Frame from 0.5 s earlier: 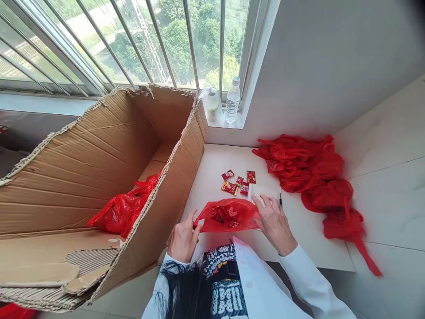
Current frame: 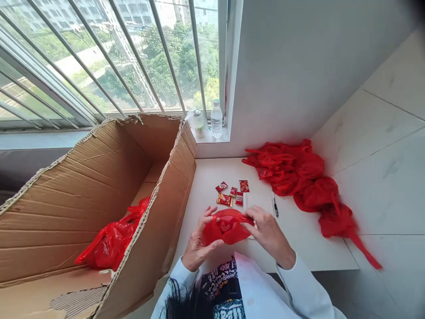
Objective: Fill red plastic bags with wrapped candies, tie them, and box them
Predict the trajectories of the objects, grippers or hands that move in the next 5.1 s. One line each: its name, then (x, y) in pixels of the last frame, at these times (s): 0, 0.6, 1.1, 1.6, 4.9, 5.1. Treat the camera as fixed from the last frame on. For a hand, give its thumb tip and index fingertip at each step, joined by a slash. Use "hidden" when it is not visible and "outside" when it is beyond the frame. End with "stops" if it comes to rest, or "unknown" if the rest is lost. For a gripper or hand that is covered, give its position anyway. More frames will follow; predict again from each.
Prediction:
red plastic bag of candies: (226, 228) (225, 230) (222, 226) (225, 238) hidden hidden
red plastic bag of candies: (337, 222) (337, 222) (337, 222) (337, 222) (336, 211) (337, 217)
left hand: (222, 239)/(217, 221) (225, 222)/(229, 229) (222, 227)/(217, 229) (217, 230)/(221, 232) (202, 235)/(207, 242) (204, 237)/(210, 239)
right hand: (244, 221)/(244, 225) (226, 214)/(221, 217) (229, 236)/(227, 238) (220, 230)/(207, 225) (333, 215)/(344, 221) (343, 221)/(350, 223)

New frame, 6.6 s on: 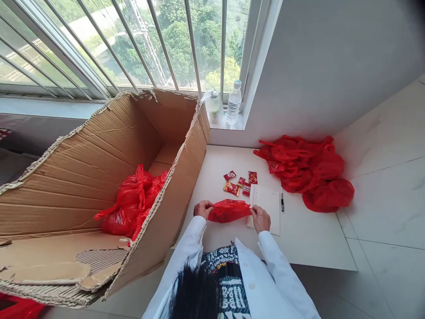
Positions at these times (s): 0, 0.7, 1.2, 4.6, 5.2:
red plastic bag of candies: (229, 211) (232, 215) (240, 211) (231, 211) (235, 211)
left hand: (216, 208)/(215, 207) (226, 212)/(223, 211) (218, 209)/(223, 212) (219, 218)/(216, 199) (220, 216)/(217, 198)
right hand: (252, 210)/(250, 213) (247, 207)/(244, 208) (261, 207)/(264, 209) (236, 213)/(230, 216) (234, 176)/(233, 171)

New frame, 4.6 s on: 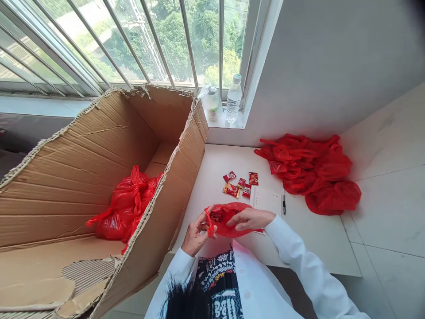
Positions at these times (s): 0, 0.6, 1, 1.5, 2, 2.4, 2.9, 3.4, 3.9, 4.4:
red plastic bag of candies: (230, 219) (235, 220) (234, 217) (235, 221) (238, 223) (234, 222) (232, 226) (234, 234) (234, 238) (233, 234)
small red wrapped candy: (242, 183) (243, 180) (243, 179) (244, 178) (244, 183) (229, 225) hidden hidden hidden hidden
left hand: (217, 227)/(214, 206) (218, 226)/(215, 204) (215, 222)/(211, 199) (217, 224)/(213, 200) (219, 228)/(217, 203) (221, 229)/(219, 201) (210, 224)/(218, 220) (233, 243)/(226, 220) (238, 223)/(237, 230) (230, 231)/(231, 230)
right hand: (235, 222)/(229, 224) (234, 178)/(233, 172) (231, 177)/(233, 175) (240, 179)/(242, 178) (239, 181)/(242, 181) (234, 223)/(233, 223) (260, 221)/(254, 207) (253, 229)/(246, 222) (238, 221)/(234, 222) (236, 225)/(234, 225)

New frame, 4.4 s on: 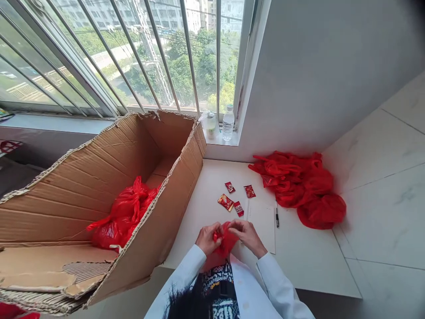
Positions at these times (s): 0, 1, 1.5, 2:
red plastic bag of candies: (226, 240) (220, 240) (213, 242) (214, 242)
left hand: (223, 238)/(224, 237) (211, 241)/(211, 243) (198, 243)/(200, 252) (212, 252)/(212, 233)
right hand: (229, 230)/(227, 231) (236, 222)/(233, 224) (229, 245)/(220, 230) (222, 238)/(211, 233)

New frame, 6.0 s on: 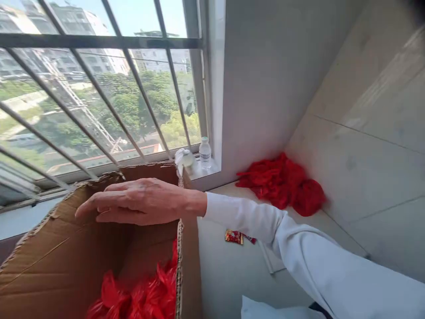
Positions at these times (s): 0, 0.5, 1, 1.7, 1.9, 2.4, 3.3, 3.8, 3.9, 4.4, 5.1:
red plastic bag of candies: (308, 198) (314, 189) (320, 190) (268, 275) (267, 278) (268, 277) (277, 276) (283, 272) (285, 274) (288, 270) (278, 277)
right hand: (109, 221)/(92, 221) (323, 193)/(322, 187) (322, 186)/(322, 185) (275, 277)/(271, 265) (270, 275)/(264, 267) (290, 262)/(284, 261) (276, 253)/(272, 253) (289, 244)/(285, 245) (287, 245)/(286, 247) (298, 242)/(292, 240) (296, 298)/(275, 266)

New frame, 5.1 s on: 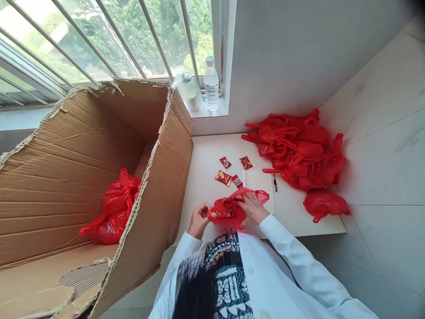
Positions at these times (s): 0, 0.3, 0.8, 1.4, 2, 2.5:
left hand: (217, 213)/(212, 214) (211, 211)/(213, 200) (220, 212)/(216, 192) stops
right hand: (242, 225)/(237, 204) (250, 228)/(245, 209) (231, 208)/(232, 204) (229, 216)/(225, 214) (226, 176)/(228, 173) (222, 178)/(225, 175)

